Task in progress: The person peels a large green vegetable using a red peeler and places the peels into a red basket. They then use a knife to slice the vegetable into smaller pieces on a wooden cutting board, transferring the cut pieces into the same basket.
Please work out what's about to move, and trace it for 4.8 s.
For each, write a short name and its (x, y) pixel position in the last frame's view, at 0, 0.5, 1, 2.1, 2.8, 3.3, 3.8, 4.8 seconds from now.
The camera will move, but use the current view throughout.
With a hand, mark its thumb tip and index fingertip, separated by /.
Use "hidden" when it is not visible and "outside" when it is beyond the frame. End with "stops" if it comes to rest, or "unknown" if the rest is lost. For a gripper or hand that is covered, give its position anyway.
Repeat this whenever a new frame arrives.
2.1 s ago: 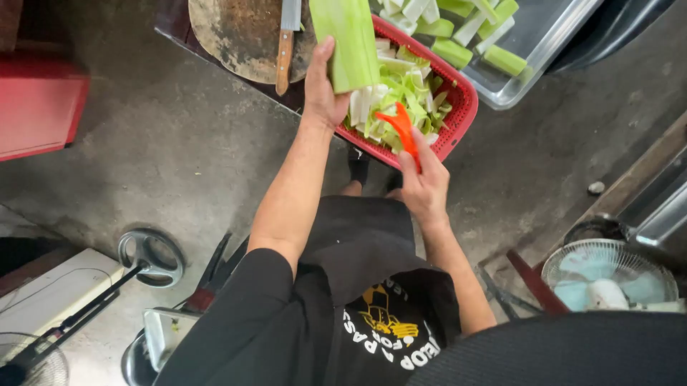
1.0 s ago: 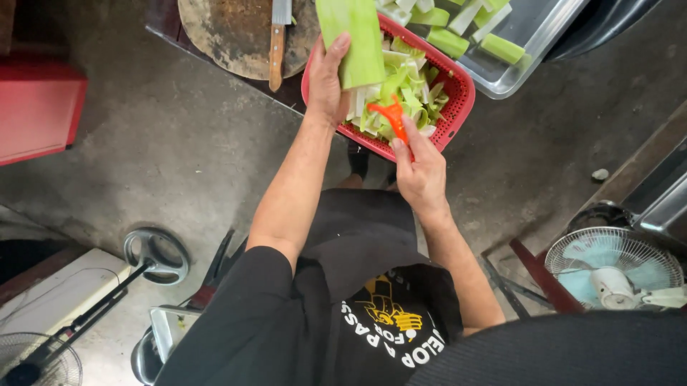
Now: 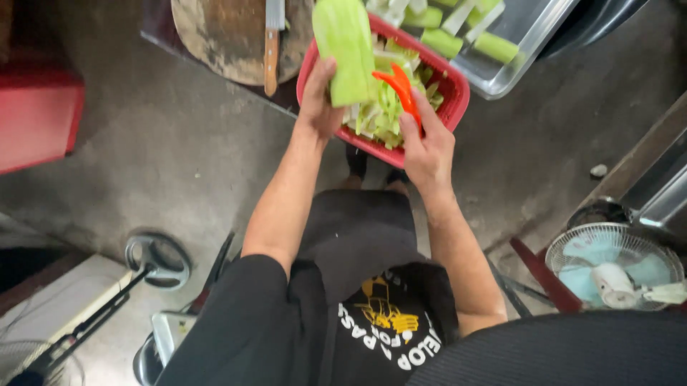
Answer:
red-orange peeler: (403, 90) (388, 123) (384, 83) (406, 111) (403, 118) (391, 106) (395, 69) (391, 120)
large green gourd: (346, 48) (333, 38) (344, 47) (344, 50) (340, 48) (342, 52) (355, 61) (340, 47)
left hand: (335, 61)/(359, 37) (321, 45)/(335, 30) (338, 52)/(359, 35) (328, 50)/(341, 30) (328, 50)/(342, 35) (329, 52)/(342, 35) (344, 64)/(363, 47) (320, 39)/(336, 27)
right hand: (407, 117)/(413, 91) (393, 146)/(401, 126) (390, 113)/(399, 87) (408, 133)/(417, 110) (407, 140)/(415, 117) (396, 132)/(401, 102) (400, 98)/(410, 68) (394, 142)/(403, 121)

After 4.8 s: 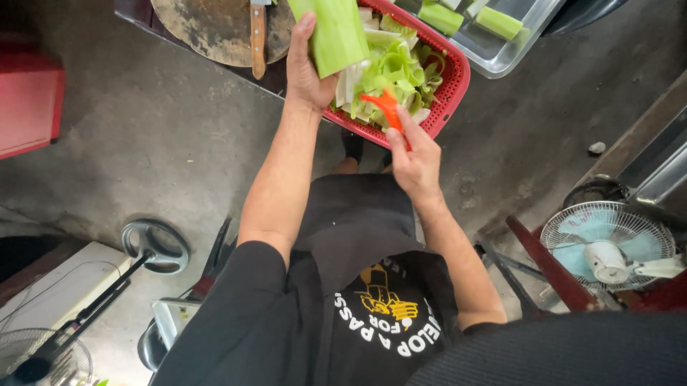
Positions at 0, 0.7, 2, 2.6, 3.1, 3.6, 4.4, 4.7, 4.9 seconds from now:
red-orange peeler: (388, 107) (390, 101) (391, 43) (398, 40) (393, 107) (385, 89) (384, 96) (393, 73) (385, 37)
large green gourd: (333, 29) (348, 34) (351, 40) (350, 45) (336, 38) (338, 42) (340, 42) (341, 45) (345, 49)
left hand: (311, 20)/(327, 7) (333, 34)/(341, 5) (340, 39)/(352, 25) (331, 44)/(356, 27) (310, 32)/(331, 10) (313, 34)/(336, 14) (315, 35)/(349, 17) (313, 41)/(355, 27) (328, 46)/(357, 28)
right hand: (391, 130)/(400, 108) (396, 129)/(405, 104) (396, 76)/(408, 45) (404, 74)/(414, 44) (399, 134)/(407, 109) (390, 121)/(398, 94) (390, 126)/(397, 100) (401, 103)/(406, 73) (389, 74)/(400, 42)

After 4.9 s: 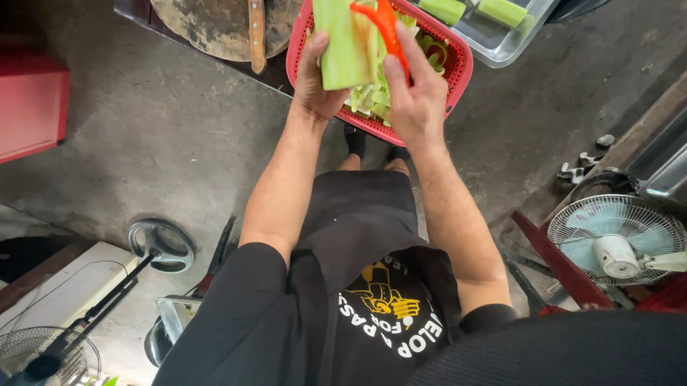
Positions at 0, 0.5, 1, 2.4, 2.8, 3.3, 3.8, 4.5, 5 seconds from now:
red-orange peeler: (385, 24) (398, 67) (386, 91) outside stops
wooden-handled knife: (257, 9) (257, 9) (257, 9) outside outside (240, 10) (384, 56) outside outside
large green gourd: (345, 38) (342, 37) (339, 32) outside outside outside outside outside outside
left hand: (327, 35)/(357, 16) (314, 32)/(354, 13) (311, 23)/(346, 1) (188, 15)/outside (192, 4)/outside (187, 24)/outside (339, 58)/(339, 58) outside outside
right hand: (390, 62)/(401, 29) (406, 95)/(409, 63) (393, 116)/(402, 88) (249, 29)/(250, 14) (259, 39)/outside (284, 87)/(287, 76) (369, 115)/(368, 112) (186, 52)/(202, 44) (203, 60)/(223, 59)

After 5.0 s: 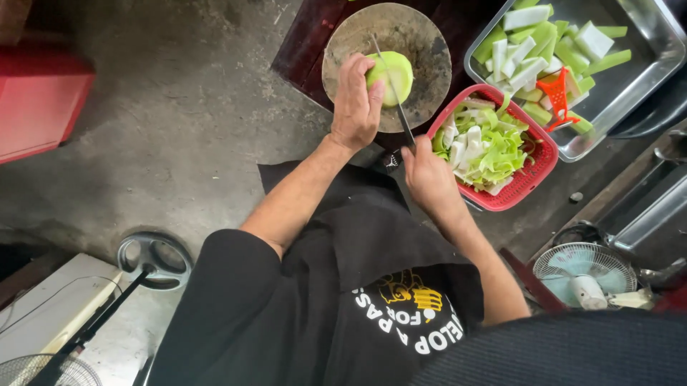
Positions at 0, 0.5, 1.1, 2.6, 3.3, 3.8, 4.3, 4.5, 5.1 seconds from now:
wooden-handled knife: (399, 109) (375, 72) (436, 165) (388, 107) (398, 136) (388, 121) (367, 127) (366, 125) (374, 121)
large green gourd: (390, 78) (393, 74) (401, 82) (376, 86) (361, 81) (362, 88) (356, 92) (355, 92) (344, 97)
left hand: (378, 83)/(374, 64) (404, 99)/(395, 54) (436, 61)/(418, 43) (369, 77)/(363, 58) (357, 80)/(339, 37) (345, 83)/(357, 57) (342, 106)/(323, 91) (343, 105)/(324, 90) (353, 101)/(334, 92)
right hand: (403, 151)/(415, 150) (384, 133)/(390, 128) (423, 198)/(420, 206) (391, 142)/(394, 147) (397, 174)/(400, 178) (390, 160)/(393, 167) (375, 167)/(380, 167) (373, 162)/(380, 162) (381, 154)/(387, 150)

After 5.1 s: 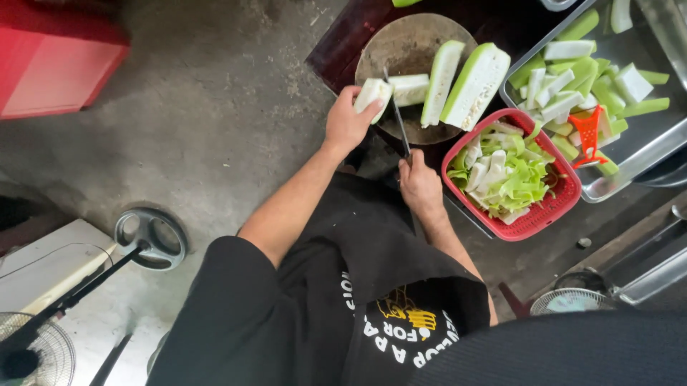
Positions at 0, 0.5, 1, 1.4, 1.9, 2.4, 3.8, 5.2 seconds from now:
wooden-handled knife: (400, 127) (398, 129) (392, 119) (405, 144) (494, 190) (487, 215) (489, 197) (495, 195)
large green gourd: (372, 100) (385, 95) (384, 98) (381, 98) (452, 168) (496, 183) (492, 191) hidden
left hand: (383, 104)/(364, 93) (388, 100)/(374, 97) (382, 100)/(374, 104) (388, 108)/(371, 102) (454, 148)/(463, 148) (495, 164)/(506, 166) (487, 176)/(496, 173) (517, 22)/(544, 13)
right hand: (401, 162)/(407, 159) (398, 169)/(403, 171) (391, 151)/(401, 158) (407, 173)/(417, 180) (487, 223)/(490, 201) (497, 257)/(499, 241) (495, 236)/(502, 221) (486, 224)/(490, 212)

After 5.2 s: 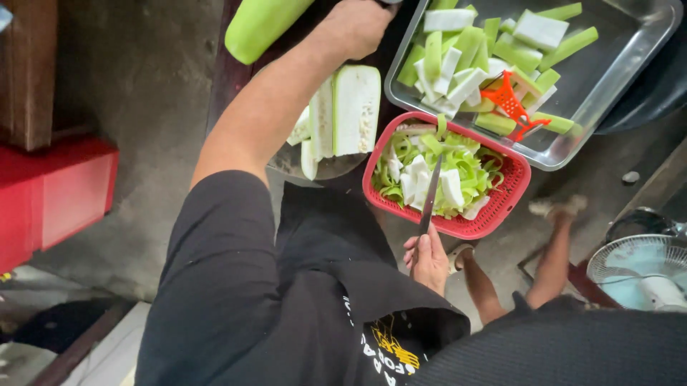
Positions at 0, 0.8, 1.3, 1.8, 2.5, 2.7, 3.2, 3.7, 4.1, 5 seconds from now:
wooden-handled knife: (429, 202) (422, 198) (427, 205) (441, 206) (391, 204) (346, 200) (295, 170) (292, 156) (307, 167) (435, 216)
short white gourd chunk: (298, 129) (298, 129) (298, 129) (297, 128) (294, 126) (284, 126) (276, 140) (276, 139) (270, 138) (410, 173)
left hand: (365, 31)/(393, 8) (356, 18)/(357, 17) (339, 27)/(337, 25) (362, 84)/(374, 77) (288, 133)/(283, 109) (283, 138)/(275, 128) (273, 150)/(268, 144) (273, 150)/(269, 143) (282, 153)/(264, 141) (397, 165)/(405, 153)
right hand: (427, 237)/(431, 220) (413, 232)/(421, 215) (423, 233)/(426, 213) (431, 241)/(438, 225) (401, 235)/(399, 216) (362, 237)/(360, 213) (308, 203)/(312, 188) (298, 190)/(308, 184) (317, 204)/(324, 200) (439, 246)/(437, 228)

